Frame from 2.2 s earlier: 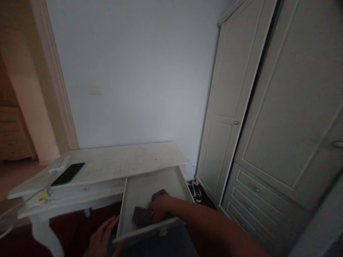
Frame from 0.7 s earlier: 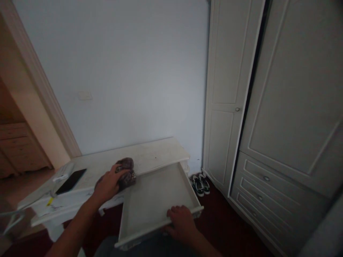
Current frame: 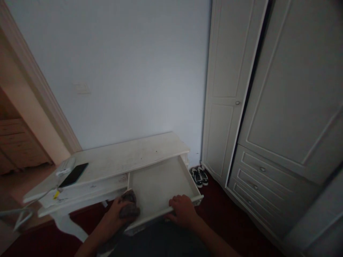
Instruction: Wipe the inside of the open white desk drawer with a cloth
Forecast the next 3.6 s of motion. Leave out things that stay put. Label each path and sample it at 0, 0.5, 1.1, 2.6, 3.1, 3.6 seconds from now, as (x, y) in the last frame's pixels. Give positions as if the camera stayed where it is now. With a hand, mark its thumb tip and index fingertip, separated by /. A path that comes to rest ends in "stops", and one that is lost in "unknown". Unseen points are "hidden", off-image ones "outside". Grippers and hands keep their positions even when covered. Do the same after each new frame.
gray patterned cloth: (128, 206) (128, 196) (129, 185) (142, 219) (165, 213) (155, 214)
right hand: (165, 218)/(171, 207) (164, 218)/(171, 208) (165, 217)/(171, 208) (168, 218)/(169, 205) (175, 222)/(167, 193) (168, 231)/(165, 193)

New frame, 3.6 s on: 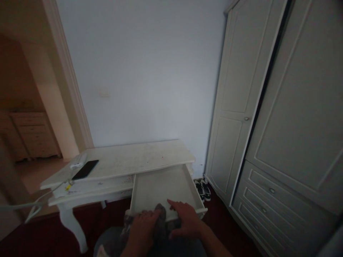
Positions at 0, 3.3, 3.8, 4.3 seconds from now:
gray patterned cloth: (156, 221) (182, 213) (167, 217) (194, 199)
left hand: (152, 233)/(160, 212) (157, 215)/(154, 220) (148, 223)/(153, 218) (147, 223)/(153, 216)
right hand: (169, 241)/(168, 201) (185, 229)/(178, 208) (172, 234)/(163, 215) (196, 202)/(191, 190)

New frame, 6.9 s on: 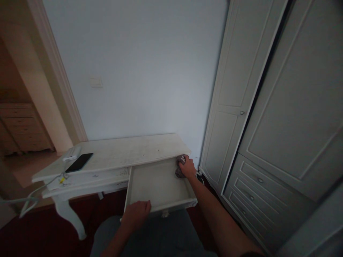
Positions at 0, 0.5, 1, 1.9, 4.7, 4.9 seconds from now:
gray patterned cloth: (181, 166) (181, 166) (181, 166) (181, 167) (183, 191) (159, 201)
right hand: (181, 162)/(184, 157) (180, 162)/(184, 156) (181, 162)/(184, 156) (181, 162)/(184, 157) (186, 189)/(186, 179) (161, 202)/(163, 191)

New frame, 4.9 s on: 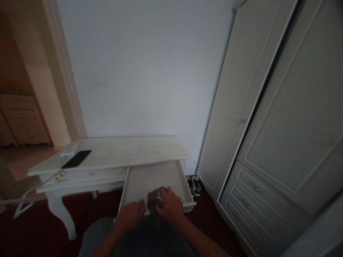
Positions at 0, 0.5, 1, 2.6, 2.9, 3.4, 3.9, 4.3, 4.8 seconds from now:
gray patterned cloth: (155, 204) (172, 204) (145, 209) (147, 211) (149, 210) (152, 209) (152, 207) (150, 204) (149, 199)
left hand: (143, 205)/(143, 209) (141, 206)/(144, 204) (140, 209)/(143, 206) (139, 211)/(139, 212) (138, 210)/(138, 212) (138, 209)/(138, 213) (140, 210)/(140, 212) (141, 208)/(141, 210) (140, 206)/(140, 209)
right hand: (157, 205)/(159, 194) (175, 201)/(175, 190) (147, 206)/(150, 196) (144, 228)/(140, 212) (145, 223)/(143, 214) (146, 209)/(144, 206) (150, 206)/(146, 204) (148, 205)/(146, 202) (146, 201)/(145, 195)

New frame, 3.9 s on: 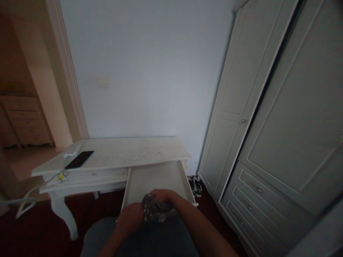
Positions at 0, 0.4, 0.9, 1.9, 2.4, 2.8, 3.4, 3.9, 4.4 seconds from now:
gray patterned cloth: (153, 207) (152, 205) (150, 200) (168, 181) (156, 179) (138, 197) (168, 189) (151, 181) (135, 195)
left hand: (141, 211)/(142, 212) (143, 208)/(143, 211) (142, 207)/(142, 209) (144, 207)/(145, 209) (143, 210)/(146, 206) (142, 215)/(146, 210) (145, 214)/(149, 211) (153, 221)/(149, 217) (153, 217)/(148, 214)
right hand: (152, 206)/(148, 205) (149, 206)/(147, 203) (147, 202)/(146, 196) (171, 172)/(171, 171) (156, 174)/(158, 170) (135, 199)/(137, 189) (167, 188)/(167, 181) (150, 176)/(153, 172) (130, 193)/(134, 185)

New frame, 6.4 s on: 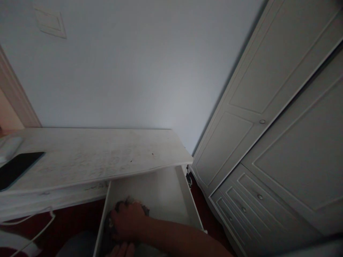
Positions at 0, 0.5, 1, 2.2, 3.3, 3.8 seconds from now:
gray patterned cloth: (121, 221) (159, 229) (158, 197) (169, 225) (116, 192) (116, 185)
right hand: (109, 233)/(114, 217) (159, 235)/(149, 218) (170, 191)/(168, 183) (174, 227)/(173, 231) (172, 222)/(173, 227) (173, 221)/(173, 227)

